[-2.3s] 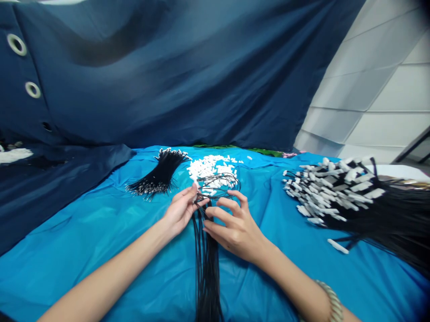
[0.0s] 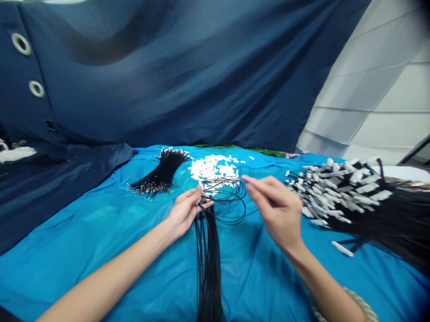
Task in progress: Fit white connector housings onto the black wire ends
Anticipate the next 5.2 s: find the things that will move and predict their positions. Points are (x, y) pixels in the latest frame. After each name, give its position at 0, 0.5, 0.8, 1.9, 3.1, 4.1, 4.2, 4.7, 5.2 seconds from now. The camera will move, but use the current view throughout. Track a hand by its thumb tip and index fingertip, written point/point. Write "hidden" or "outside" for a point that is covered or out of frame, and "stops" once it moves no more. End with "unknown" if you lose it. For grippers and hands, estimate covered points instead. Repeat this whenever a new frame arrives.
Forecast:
left hand: (202, 187)/(206, 190) (209, 192)/(212, 195) (210, 193)/(213, 195) (212, 198)/(215, 199) (201, 187)/(203, 192) (209, 192)/(212, 194) (209, 193)/(212, 195) (212, 197)/(213, 200) (212, 196)/(213, 198)
right hand: (249, 187)/(243, 177) (223, 201)/(218, 199) (223, 201)/(219, 200) (221, 206)/(215, 204) (259, 179)/(253, 169) (225, 200)/(222, 203) (226, 200)/(222, 204) (221, 205)/(218, 209) (223, 204)/(220, 197)

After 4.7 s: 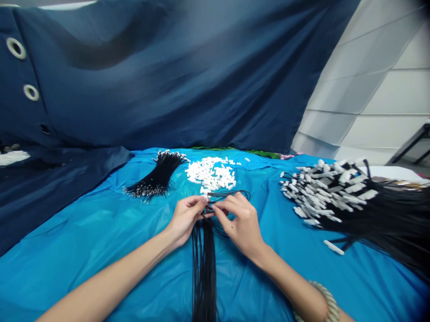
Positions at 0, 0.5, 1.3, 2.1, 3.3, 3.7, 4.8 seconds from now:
black wire harness with white connectors: (216, 202) (214, 204) (245, 180) (361, 117) hidden hidden hidden
black wire harness with white connector: (196, 261) (196, 261) (196, 261) (196, 261) (196, 261) (190, 262) (184, 253)
left hand: (207, 200)/(209, 202) (207, 199)/(208, 200) (199, 191)/(200, 187) (211, 206)/(216, 201) (182, 185)/(183, 180) (196, 200)/(198, 195) (185, 186)/(184, 178)
right hand: (216, 207)/(213, 211) (218, 206)/(215, 200) (301, 169)/(290, 173) outside outside/(428, 153) (232, 202)/(229, 199) (186, 200)/(185, 207)

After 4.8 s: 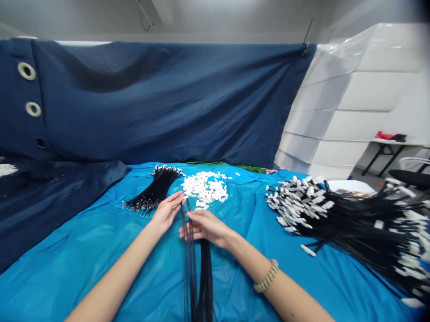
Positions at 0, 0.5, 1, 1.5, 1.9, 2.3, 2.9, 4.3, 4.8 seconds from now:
black wire harness with white connector: (189, 255) (188, 253) (224, 247) (233, 276) (233, 275) (227, 273) (237, 278) (231, 272) (227, 271)
small white connector housing: hidden hidden hidden hidden hidden (210, 194) (203, 217) (200, 211) (199, 209)
left hand: (184, 199)/(183, 192) (176, 196)/(175, 188) (186, 197)/(197, 200) (196, 215)/(203, 213) (195, 212)/(202, 215) (196, 212)/(202, 215) (197, 212)/(201, 218) (197, 205)/(199, 210) (198, 204)/(201, 212)
right hand: (187, 212)/(185, 219) (185, 314)/(172, 289) (263, 293)/(242, 263) (267, 299)/(257, 280) (214, 204)/(210, 201) (210, 201)/(207, 194) (202, 218)/(202, 214) (209, 218)/(201, 214) (206, 223)/(201, 219)

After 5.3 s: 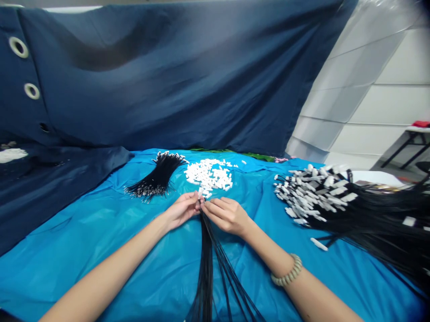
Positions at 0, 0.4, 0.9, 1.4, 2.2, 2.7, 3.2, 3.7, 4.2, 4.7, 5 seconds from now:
black wire harness with white connector: (224, 264) (224, 264) (223, 262) (222, 262) (210, 262) (212, 260) (214, 261) stops
right hand: (208, 212)/(202, 208) (207, 213)/(207, 213) (208, 207)/(202, 205) (208, 208)/(201, 205) (213, 208)/(203, 204) (208, 195)/(204, 190) (210, 195)/(206, 193) (239, 175)/(233, 174) (254, 174)/(249, 170) (216, 198)/(211, 200) (215, 198)/(211, 203)

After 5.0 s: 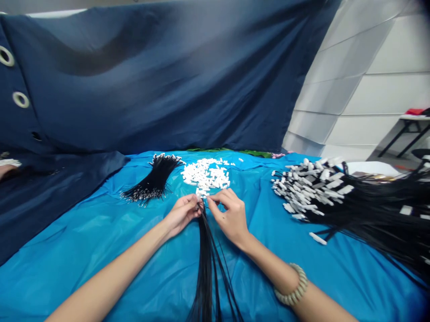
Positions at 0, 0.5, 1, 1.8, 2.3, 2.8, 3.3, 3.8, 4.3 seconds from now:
black wire harness with white connector: (214, 262) (214, 262) (212, 263) (210, 263) (210, 260) (209, 259) (208, 262) stops
small white connector housing: (200, 196) (200, 196) (201, 198) (199, 194) (196, 193) (195, 193) (196, 195) (192, 191) (196, 196)
left hand: (200, 197)/(202, 203) (200, 197)/(202, 204) (202, 199)/(203, 206) (199, 198)/(201, 203) (194, 193)/(197, 199) (194, 193)/(197, 199) (196, 194)/(199, 200) (191, 190)/(192, 196) (196, 195)/(198, 201)
right hand: (210, 199)/(207, 204) (210, 199)/(207, 206) (207, 201)/(206, 211) (209, 202)/(201, 195) (214, 202)/(206, 201) (213, 221)/(202, 221) (203, 222)/(196, 222) (210, 233)/(195, 230) (204, 227)/(193, 225)

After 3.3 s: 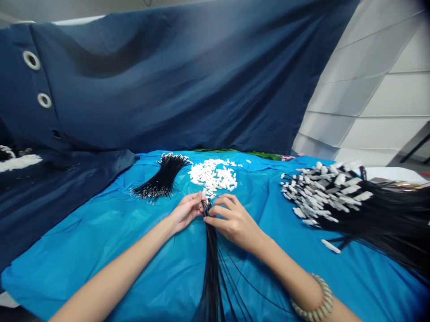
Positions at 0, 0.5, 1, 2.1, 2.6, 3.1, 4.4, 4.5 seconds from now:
right hand: (211, 221)/(204, 221) (218, 232)/(203, 229) (212, 226)/(200, 223) (214, 225)/(206, 221) (210, 219)/(204, 218) (211, 221)/(203, 216) (298, 171)/(271, 166) (259, 180)/(247, 179)

